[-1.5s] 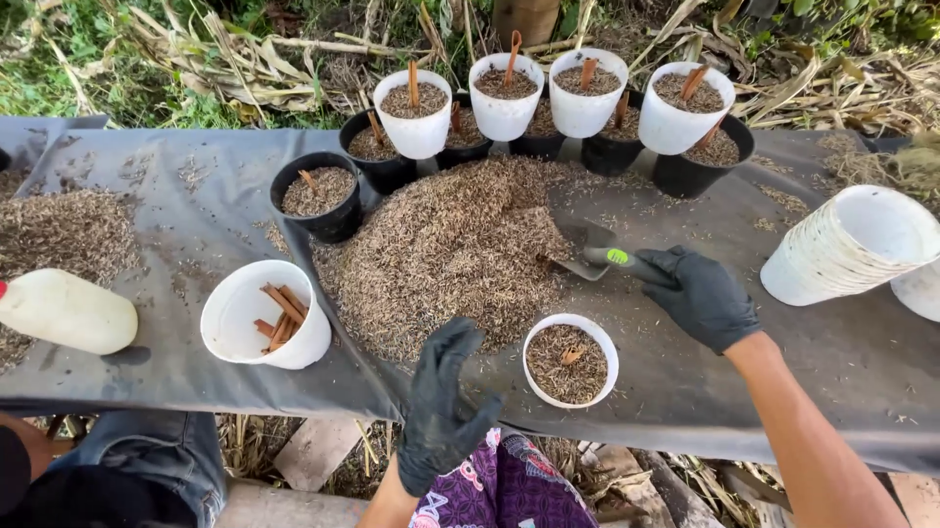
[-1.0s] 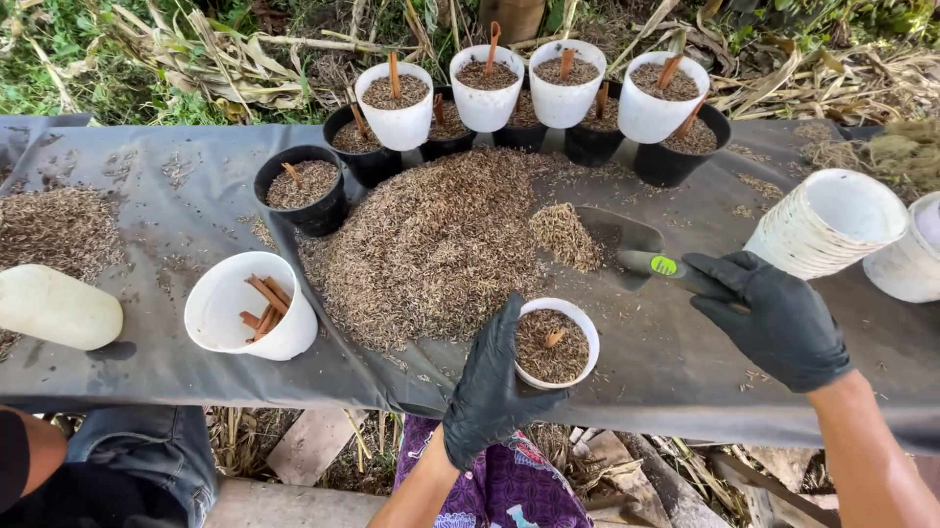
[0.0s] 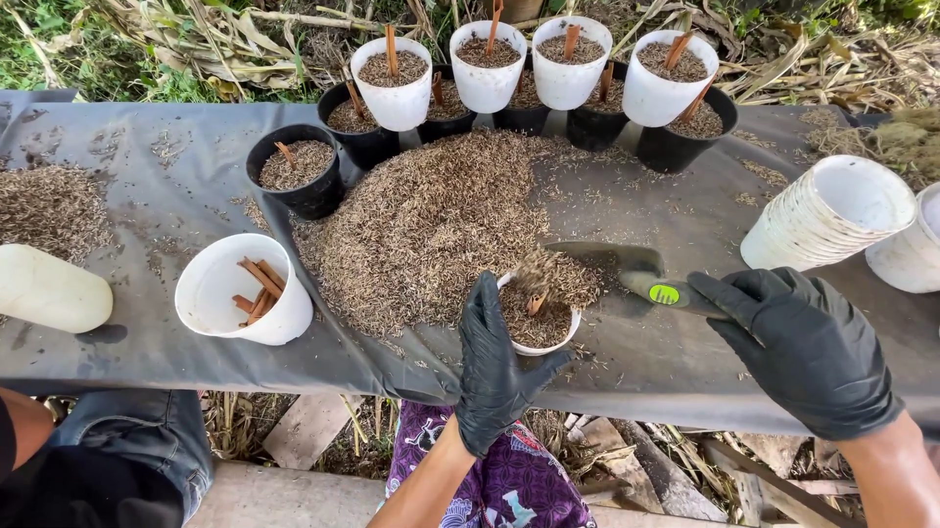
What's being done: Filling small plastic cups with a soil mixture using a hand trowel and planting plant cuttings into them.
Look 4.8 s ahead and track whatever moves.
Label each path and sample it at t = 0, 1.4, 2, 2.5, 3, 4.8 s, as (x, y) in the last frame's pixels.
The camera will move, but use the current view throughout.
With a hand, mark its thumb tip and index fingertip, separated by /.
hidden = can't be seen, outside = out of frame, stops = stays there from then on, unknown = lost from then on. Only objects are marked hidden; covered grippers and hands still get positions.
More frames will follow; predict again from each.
hand trowel with grey and green handle: (658, 293) (636, 245) stops
left hand: (571, 350)/(486, 277) (550, 349)/(537, 283) (542, 342)/(536, 297) (542, 350)/(522, 294) (531, 364)/(530, 318) (529, 358)/(523, 339)
right hand: (720, 319)/(697, 277) (667, 281)/(672, 252) (548, 355)/(538, 290) (544, 367)/(534, 290) (550, 388)/(551, 327) (553, 353)/(541, 324)

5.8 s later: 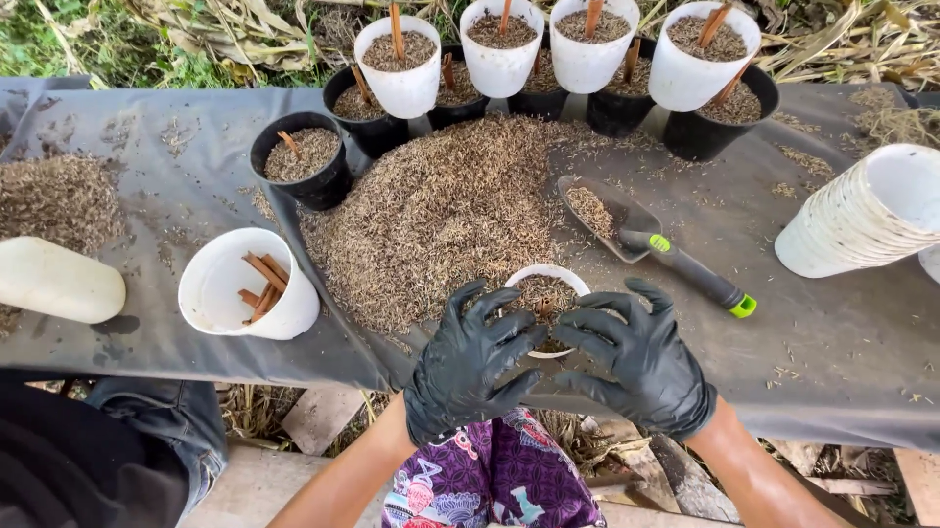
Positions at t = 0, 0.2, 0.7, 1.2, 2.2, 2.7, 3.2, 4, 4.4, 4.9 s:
left hand: (540, 365)/(544, 335) (540, 368)/(546, 344) (544, 370)/(550, 332) (555, 363)/(547, 300) (537, 360)/(530, 314) (545, 381)/(535, 330) (537, 357)/(533, 348) (541, 352)/(518, 312) (546, 355)/(537, 296) (538, 370)/(520, 320)
right hand: (555, 389)/(558, 336) (560, 383)/(570, 335) (555, 383)/(563, 335) (551, 380)/(552, 296) (559, 375)/(560, 311) (537, 384)/(547, 333) (554, 352)/(559, 343) (550, 361)/(578, 322) (548, 367)/(550, 292) (557, 371)/(557, 298)

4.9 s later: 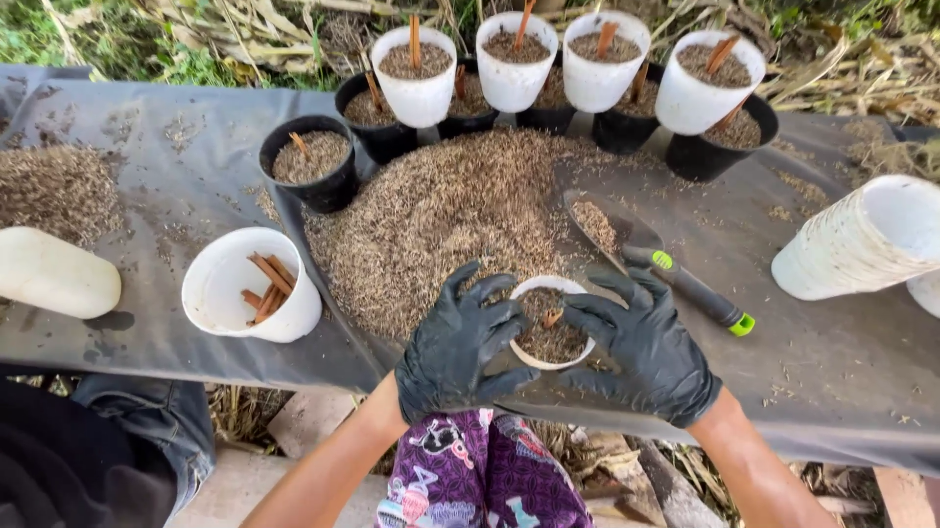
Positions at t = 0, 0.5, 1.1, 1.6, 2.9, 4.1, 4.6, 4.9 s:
left hand: (545, 386)/(528, 335) (548, 396)/(529, 353) (542, 375)/(522, 363) (544, 375)/(522, 351) (535, 376)/(533, 335) (543, 362)/(525, 358) (546, 364)/(529, 350) (532, 366)/(518, 349)
right hand: (560, 387)/(562, 314) (553, 394)/(571, 352) (547, 382)/(565, 349) (549, 385)/(561, 354) (533, 387)/(560, 332) (549, 377)/(568, 354) (545, 383)/(553, 344) (549, 389)/(561, 342)

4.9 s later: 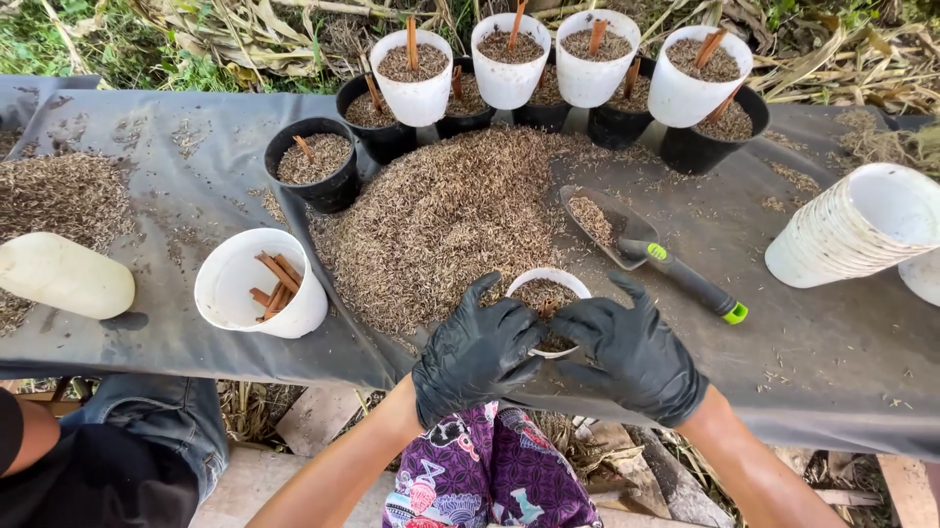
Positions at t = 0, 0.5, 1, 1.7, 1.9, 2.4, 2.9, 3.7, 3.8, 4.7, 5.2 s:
left hand: (532, 357)/(518, 342) (543, 359)/(539, 317) (540, 358)/(544, 302) (545, 367)/(522, 350) (547, 365)/(520, 348) (547, 361)/(525, 347) (468, 307)/(504, 299) (496, 301)/(524, 286) (496, 295)/(525, 278) (537, 336)/(548, 301) (532, 377)/(535, 332)
right hand: (547, 378)/(559, 333) (551, 368)/(554, 303) (546, 371)/(541, 296) (543, 373)/(567, 354) (544, 366)/(563, 349) (551, 366)/(559, 337) (544, 366)/(558, 336) (556, 364)/(574, 328) (557, 362)/(566, 319) (551, 369)/(543, 296) (559, 371)/(561, 309)

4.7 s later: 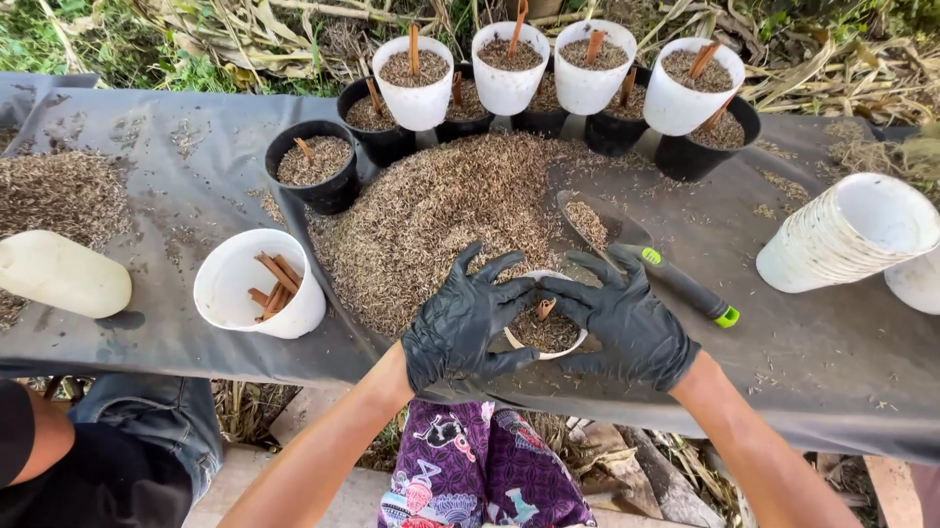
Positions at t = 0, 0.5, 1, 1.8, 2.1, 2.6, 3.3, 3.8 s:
hand trowel with grey and green handle: (648, 255) (648, 255) (648, 255) (648, 257) (648, 255) (670, 261) stops
left hand: (533, 338)/(545, 303) (528, 378)/(531, 334) (542, 349)/(561, 323) (564, 378)/(565, 347) (560, 371)/(566, 345) (478, 332)/(473, 301) (547, 367)/(504, 259) (580, 368)/(525, 274)
right hand: (547, 371)/(539, 298) (555, 372)/(557, 311) (553, 379)/(554, 320) (676, 303)/(686, 265) (679, 296)/(685, 262) (706, 296)/(714, 269) (554, 265)/(537, 227) (550, 248)/(536, 220)

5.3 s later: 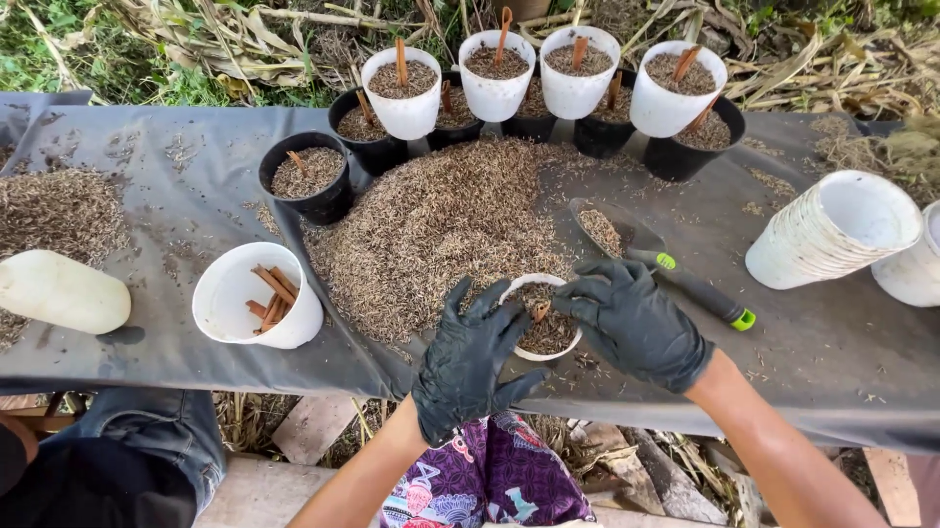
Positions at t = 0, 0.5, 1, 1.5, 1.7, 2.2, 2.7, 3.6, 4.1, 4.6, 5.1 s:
left hand: (554, 379)/(533, 315) (545, 382)/(548, 330) (531, 385)/(542, 323) (520, 390)/(541, 328) (547, 392)/(546, 337) (536, 348)/(527, 304) (544, 355)/(536, 285) (552, 367)/(545, 335) (534, 323)/(529, 294) (466, 320)/(499, 306) (549, 361)/(554, 320)
right hand: (569, 329)/(563, 310) (563, 376)/(548, 335) (558, 358)/(546, 316) (561, 380)/(550, 328) (561, 398)/(553, 347) (556, 373)/(551, 319) (553, 377)/(544, 305) (575, 384)/(595, 298) (546, 368)/(548, 322) (560, 372)/(575, 303) (548, 362)/(543, 328)

